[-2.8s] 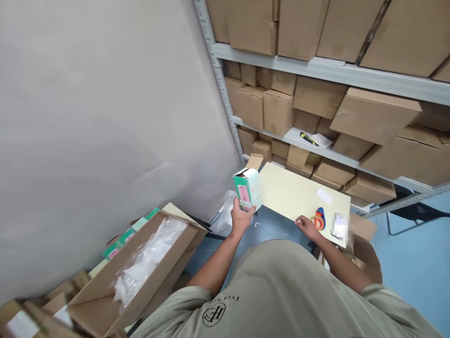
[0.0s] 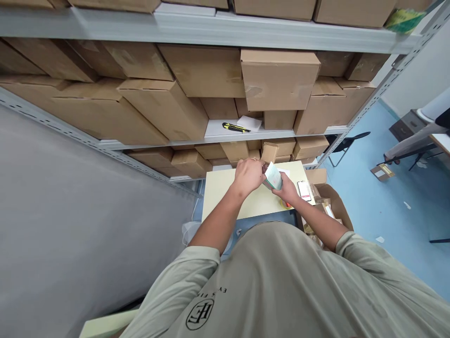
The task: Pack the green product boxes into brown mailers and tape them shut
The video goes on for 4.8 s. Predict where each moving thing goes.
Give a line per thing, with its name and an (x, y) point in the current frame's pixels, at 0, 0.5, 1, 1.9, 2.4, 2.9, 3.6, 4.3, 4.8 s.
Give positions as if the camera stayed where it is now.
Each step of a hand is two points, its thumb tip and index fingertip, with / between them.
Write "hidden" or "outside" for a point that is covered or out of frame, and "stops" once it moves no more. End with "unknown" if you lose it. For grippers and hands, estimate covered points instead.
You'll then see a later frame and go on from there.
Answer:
green product box: (273, 177) (268, 181) (271, 178) (271, 197) (272, 197) (274, 198) (274, 198) (271, 196) (260, 200)
pink bottle: hidden hidden (262, 169) (243, 163) (260, 176) (266, 171) (292, 172) (294, 193) (290, 191)
left hand: (264, 173)/(264, 171) (260, 182)/(258, 178) (259, 176)/(258, 169) (226, 139)/(236, 145) (257, 155)/(265, 160) (266, 161)/(264, 156) (266, 167)/(259, 158) (276, 188)/(268, 185) (262, 194)/(260, 186)
right hand: (273, 190)/(274, 175) (272, 192)/(271, 179) (273, 189)/(274, 175) (276, 206)/(279, 197) unknown

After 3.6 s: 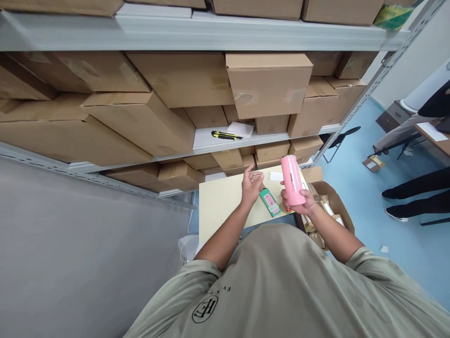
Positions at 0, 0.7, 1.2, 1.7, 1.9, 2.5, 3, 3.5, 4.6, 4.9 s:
green product box: (269, 201) (271, 203) (260, 209) (251, 192) (252, 195) (250, 196) (247, 199) (249, 204) (257, 209) (258, 208)
pink bottle: (292, 180) (295, 199) (291, 197) (282, 173) (271, 171) (266, 175) (258, 180) (261, 180) (256, 184) hidden
left hand: (265, 176)/(256, 167) (275, 193)/(266, 190) (261, 201)/(258, 192) (255, 198)/(260, 190) (259, 201)/(262, 193) (257, 203)/(262, 195) (259, 205)/(259, 196) (259, 203)/(242, 191) (261, 204)/(257, 188) (260, 205)/(260, 188)
right hand: (298, 192)/(281, 186) (296, 214)/(294, 198) (288, 208)/(291, 195) (275, 178)/(275, 166) (264, 178)/(265, 160) (254, 181)/(268, 165) (245, 192)/(256, 176) (249, 186)/(259, 174) (267, 173)/(259, 172) (258, 184)/(255, 180)

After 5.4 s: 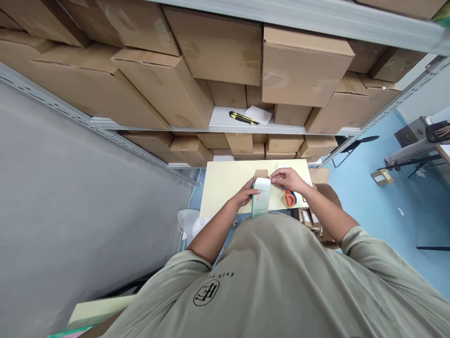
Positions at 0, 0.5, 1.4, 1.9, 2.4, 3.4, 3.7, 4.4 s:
green product box: (261, 196) (264, 200) (266, 192) (269, 193) (269, 195) (273, 197) stops
left hand: (261, 192)/(265, 179) (264, 197)/(268, 181) (267, 185)/(260, 171) (269, 182)/(266, 172) (269, 182)/(265, 177) (276, 187)/(266, 174) (276, 187)/(264, 177) (277, 187)/(268, 178)
right hand: (270, 182)/(271, 179) (259, 181)/(264, 186) (266, 181)/(263, 172) (267, 178)/(267, 174) (280, 174)/(280, 178) (267, 179)/(264, 176) stops

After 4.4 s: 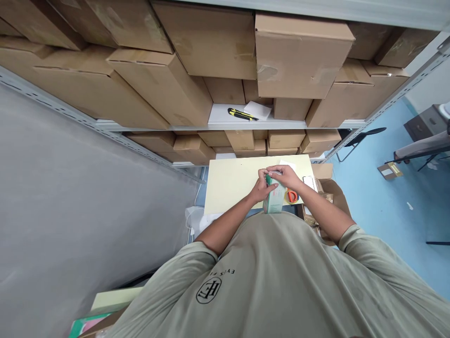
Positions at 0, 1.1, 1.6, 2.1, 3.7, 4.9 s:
green product box: (274, 194) (274, 195) (274, 196) (280, 189) (239, 186) (225, 181)
left hand: (277, 184)/(268, 175) (276, 186)/(271, 176) (275, 187)/(266, 173) (276, 202)/(273, 192) (239, 197)/(230, 193) (236, 245)/(215, 245)
right hand: (265, 174)/(265, 172) (266, 175)/(265, 174) (265, 185)/(261, 178) (279, 173)/(278, 170) (285, 205)/(285, 198) (310, 186)/(307, 183)

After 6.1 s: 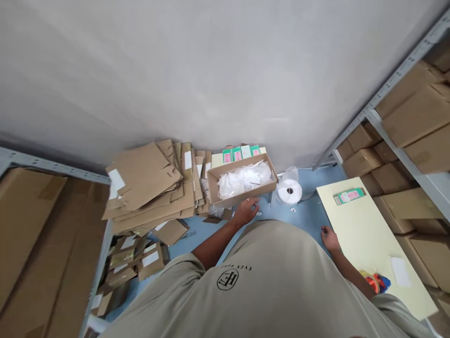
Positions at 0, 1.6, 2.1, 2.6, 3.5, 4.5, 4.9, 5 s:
brown cardboard mailer: (141, 176) hidden hidden hidden (241, 155) (355, 192) (410, 226) (418, 234)
right hand: (322, 232)/(320, 230) (303, 220)/(302, 220) (301, 225)/(301, 224) (303, 227)/(303, 226) (277, 170)/(284, 158) (357, 215)/(352, 211) (394, 251)/(389, 247) (398, 259)/(392, 256)

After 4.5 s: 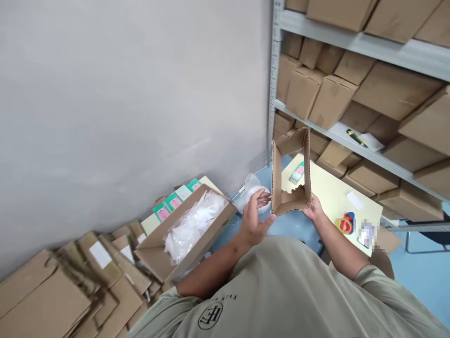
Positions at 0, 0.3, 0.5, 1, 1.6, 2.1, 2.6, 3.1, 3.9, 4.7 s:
brown cardboard mailer: (291, 173) (327, 175) (335, 176) (334, 178) (328, 188) (329, 191) (326, 190) (331, 191) (328, 194) (326, 195)
left hand: (275, 215)/(266, 188) (318, 199)/(316, 185) (324, 194)/(326, 184) (322, 189)/(323, 179) (324, 191)/(329, 179) (324, 207)/(319, 201) (324, 202)/(322, 198) (323, 212)/(323, 210) (321, 204)/(334, 180) (328, 200)/(339, 181)
right hand: (304, 188)/(301, 187) (340, 194)/(337, 193) (346, 197)/(343, 197) (343, 187)/(344, 185) (330, 201)/(333, 194) (333, 202)/(335, 194) (333, 201)/(335, 194) (334, 197)/(334, 195) (334, 197)/(334, 193) (322, 201)/(331, 191)

